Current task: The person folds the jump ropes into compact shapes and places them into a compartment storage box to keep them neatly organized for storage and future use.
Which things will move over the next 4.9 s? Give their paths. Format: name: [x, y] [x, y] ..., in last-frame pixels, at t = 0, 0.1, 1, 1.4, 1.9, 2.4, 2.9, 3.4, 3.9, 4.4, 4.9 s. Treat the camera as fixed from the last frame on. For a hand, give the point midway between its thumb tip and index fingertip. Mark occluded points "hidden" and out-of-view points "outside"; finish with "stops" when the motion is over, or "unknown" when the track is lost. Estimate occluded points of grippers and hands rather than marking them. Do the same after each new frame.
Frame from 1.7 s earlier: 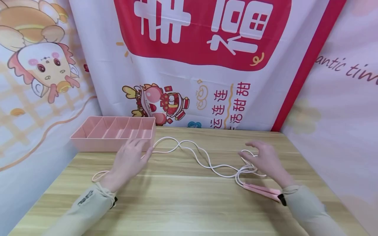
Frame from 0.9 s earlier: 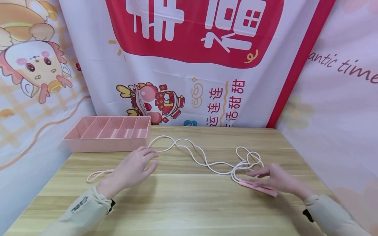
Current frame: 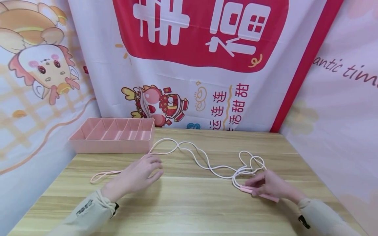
pink and white jump rope: [211, 168] [211, 168] [211, 169] [208, 172] [201, 175] [201, 171] [200, 171] [200, 171] [206, 171] [202, 168] [199, 164]
left hand: [160, 170] [161, 170] [162, 171] [165, 173] [166, 174] [170, 170] [180, 170] [189, 154] [206, 156] [201, 153] [199, 154]
right hand: [245, 189] [245, 189] [242, 181] [237, 171] [228, 165] [225, 161] [221, 158] [220, 157] [217, 160] [225, 150] [233, 141]

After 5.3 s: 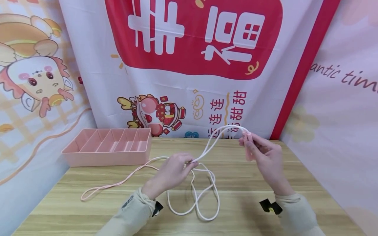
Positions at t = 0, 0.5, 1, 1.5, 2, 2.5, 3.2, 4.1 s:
pink and white jump rope: [198, 168] [200, 168] [200, 165] [212, 171] [212, 172] [213, 171] [214, 167] [213, 165]
left hand: [195, 166] [200, 164] [198, 158] [203, 162] [206, 167] [207, 168] [210, 170] [201, 168]
right hand: [242, 138] [239, 138] [226, 146] [215, 152] [212, 154] [205, 159] [204, 163] [221, 155]

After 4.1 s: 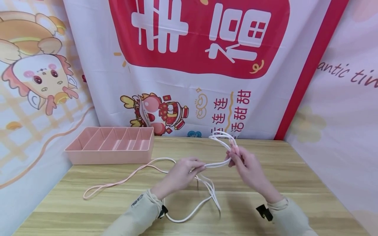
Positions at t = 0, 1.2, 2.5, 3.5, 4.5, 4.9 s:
pink and white jump rope: [216, 165] [214, 172] [214, 172] [210, 168] [207, 174] [210, 176]
left hand: [204, 168] [203, 170] [203, 173] [201, 163] [213, 166] [217, 164]
right hand: [224, 155] [220, 162] [225, 165] [219, 172] [216, 181] [217, 174]

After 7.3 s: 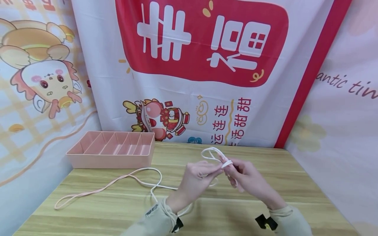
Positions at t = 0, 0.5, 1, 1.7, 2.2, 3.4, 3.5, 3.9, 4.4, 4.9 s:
pink and white jump rope: [224, 164] [225, 165] [225, 163] [227, 163] [227, 164] [217, 172] [216, 172] [219, 173] [227, 172] [223, 166]
left hand: [220, 168] [220, 170] [220, 171] [221, 175] [214, 180] [210, 164] [211, 163] [218, 166] [222, 168] [219, 173]
right hand: [220, 168] [221, 165] [218, 163] [219, 164] [218, 165] [214, 176] [213, 178] [218, 182] [217, 174] [216, 169]

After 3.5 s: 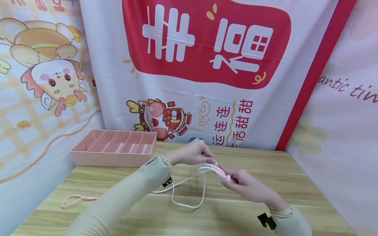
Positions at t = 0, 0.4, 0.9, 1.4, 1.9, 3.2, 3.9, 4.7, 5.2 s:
pink and white jump rope: [217, 171] [220, 173] [229, 172] [225, 166] [225, 165] [227, 163] [229, 160] [224, 163] [224, 163]
left hand: [213, 163] [220, 166] [223, 168] [220, 172] [217, 172] [217, 179] [214, 179] [210, 170] [208, 173]
right hand: [215, 177] [219, 181] [218, 173] [218, 168] [219, 162] [218, 166] [221, 166] [216, 168] [216, 165]

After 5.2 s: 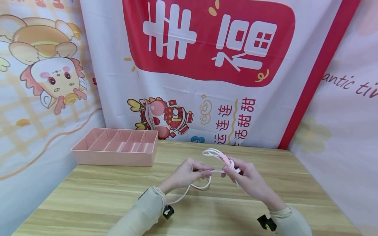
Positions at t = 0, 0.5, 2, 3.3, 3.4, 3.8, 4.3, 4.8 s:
pink and white jump rope: [227, 162] [222, 166] [224, 171] [226, 164] stops
left hand: [210, 172] [206, 167] [216, 154] [215, 176] [215, 177] [216, 181] stops
right hand: [219, 164] [218, 166] [221, 176] [222, 169] stops

